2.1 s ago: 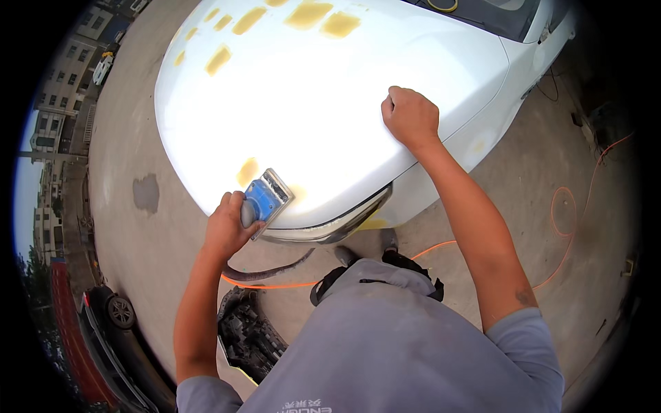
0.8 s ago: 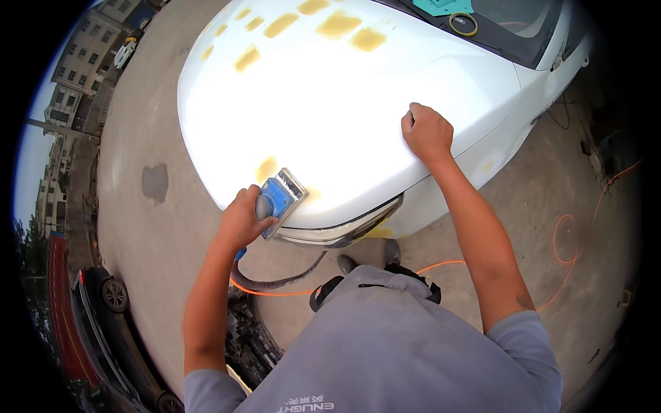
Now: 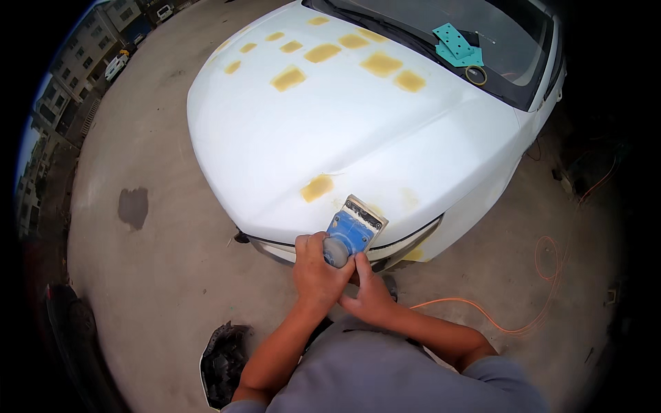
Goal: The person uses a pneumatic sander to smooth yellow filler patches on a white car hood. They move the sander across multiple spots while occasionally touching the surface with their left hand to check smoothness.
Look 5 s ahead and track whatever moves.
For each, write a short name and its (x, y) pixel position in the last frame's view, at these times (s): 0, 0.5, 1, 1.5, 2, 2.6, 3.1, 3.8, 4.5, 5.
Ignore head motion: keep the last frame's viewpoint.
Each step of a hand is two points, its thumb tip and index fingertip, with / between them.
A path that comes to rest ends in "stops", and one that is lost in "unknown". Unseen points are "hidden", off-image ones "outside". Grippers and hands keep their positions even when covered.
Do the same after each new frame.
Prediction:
blue pneumatic sander: (351, 231) (410, 272) (420, 293) (423, 307) (417, 315) (445, 338) (448, 287) (449, 283) (436, 265) (433, 264)
left hand: (352, 256)/(326, 235) (398, 313)/(403, 276) (342, 277)/(346, 225) (401, 276)/(426, 264) (425, 220)/(445, 193) (414, 225)/(433, 193) (440, 204)/(454, 173) (404, 244)/(427, 219) (390, 180)/(398, 153) (396, 163)/(401, 138)
right hand: (332, 293)/(347, 258) (371, 304)/(396, 293) (400, 304)/(436, 314) (404, 309)/(440, 329) (399, 315)/(427, 342) (424, 351)/(450, 340) (444, 293)/(463, 307) (441, 290)/(465, 304) (436, 261)/(463, 275) (431, 255)/(458, 272)

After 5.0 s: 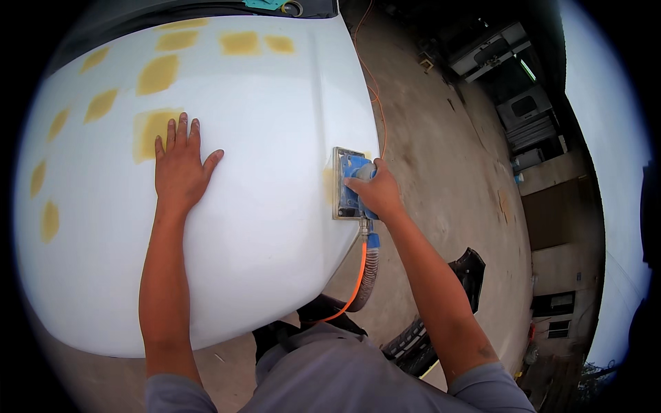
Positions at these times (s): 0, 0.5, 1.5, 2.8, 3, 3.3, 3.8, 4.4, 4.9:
blue pneumatic sander: (353, 184) (353, 186) (350, 186) (353, 183) (347, 186) (347, 185) (349, 182) (358, 181) (343, 193)

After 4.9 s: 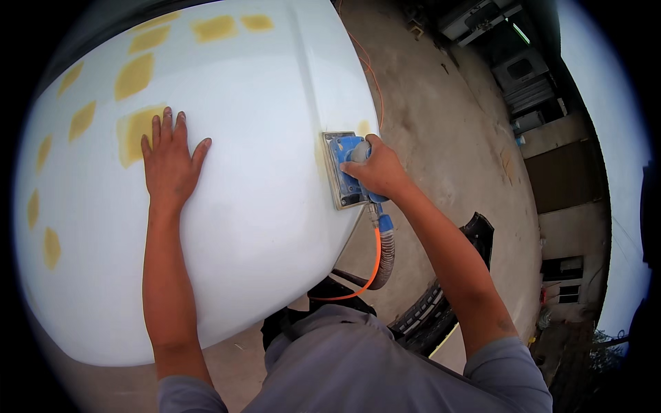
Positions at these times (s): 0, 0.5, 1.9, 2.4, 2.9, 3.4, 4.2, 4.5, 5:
blue pneumatic sander: (347, 168) (351, 164) (351, 162) (351, 149) (353, 152) (352, 147) (354, 158) stops
right hand: (349, 165)/(374, 138) (350, 160)/(373, 141) (343, 149)/(364, 131) (342, 139)/(365, 126) (350, 146)/(369, 133) (347, 138)/(366, 126) (351, 157)/(377, 136) (351, 158)/(377, 137) (350, 157)/(376, 141)

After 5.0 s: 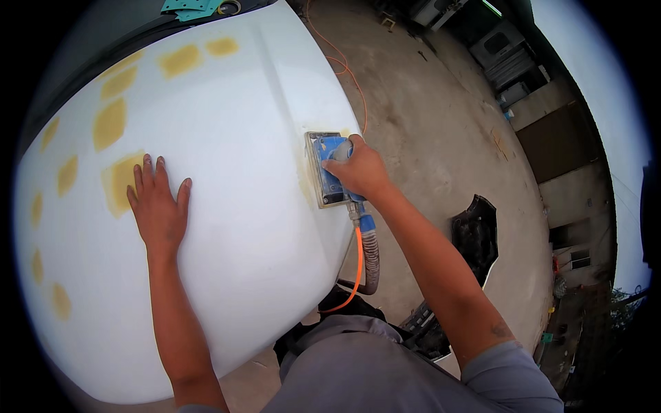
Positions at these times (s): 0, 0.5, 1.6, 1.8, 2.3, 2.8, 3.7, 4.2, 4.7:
blue pneumatic sander: (330, 168) (321, 171) (330, 167) (342, 198) (326, 159) (327, 140) (337, 167) (338, 171) (336, 166)
right hand: (327, 167)/(351, 145) (321, 173)/(343, 145) (334, 179)/(348, 144) (345, 211)/(355, 174) (325, 157)/(349, 137) (325, 131)/(347, 119) (336, 156)/(363, 141) (336, 156)/(359, 146) (336, 153)/(360, 140)

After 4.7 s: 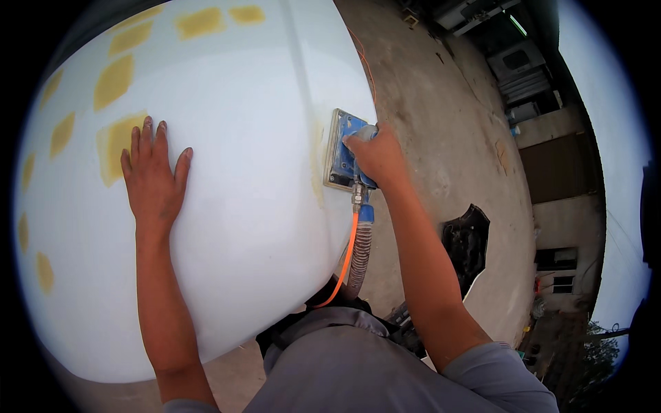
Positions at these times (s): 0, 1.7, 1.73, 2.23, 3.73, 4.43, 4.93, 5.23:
blue pneumatic sander: (349, 151) (344, 158) (343, 157) (336, 144) (344, 158) stops
right hand: (352, 137)/(377, 129) (343, 148)/(368, 136) (343, 151)/(368, 138) (338, 139)/(359, 125) (349, 167)/(362, 137) (356, 169)/(366, 136) (352, 170)/(364, 137) (348, 168)/(361, 136)

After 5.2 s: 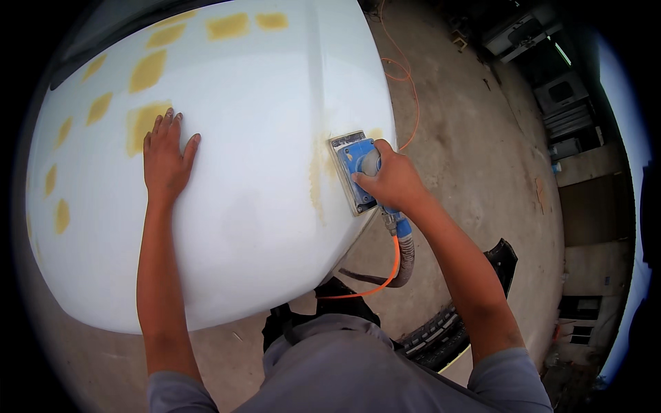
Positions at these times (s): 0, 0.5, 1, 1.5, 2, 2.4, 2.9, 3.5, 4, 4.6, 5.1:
blue pneumatic sander: (357, 171) (357, 173) (371, 184) (440, 231) (431, 228) (427, 220) (439, 230) (206, 398) hidden (88, 337) (269, 58)
left hand: (192, 136)/(176, 116) (203, 136)/(184, 117) (251, 224)/(217, 186) (281, 130)/(254, 90) (303, 176)/(264, 139) (312, 246)/(272, 212) (390, 199)/(363, 158) outside unknown
right hand: (357, 182)/(377, 152) (353, 174)/(379, 150) (367, 201)/(399, 176) (441, 242)/(461, 235) (432, 238)/(451, 228) (428, 234)/(446, 218) (446, 251)/(466, 226) outside/(233, 378) unknown

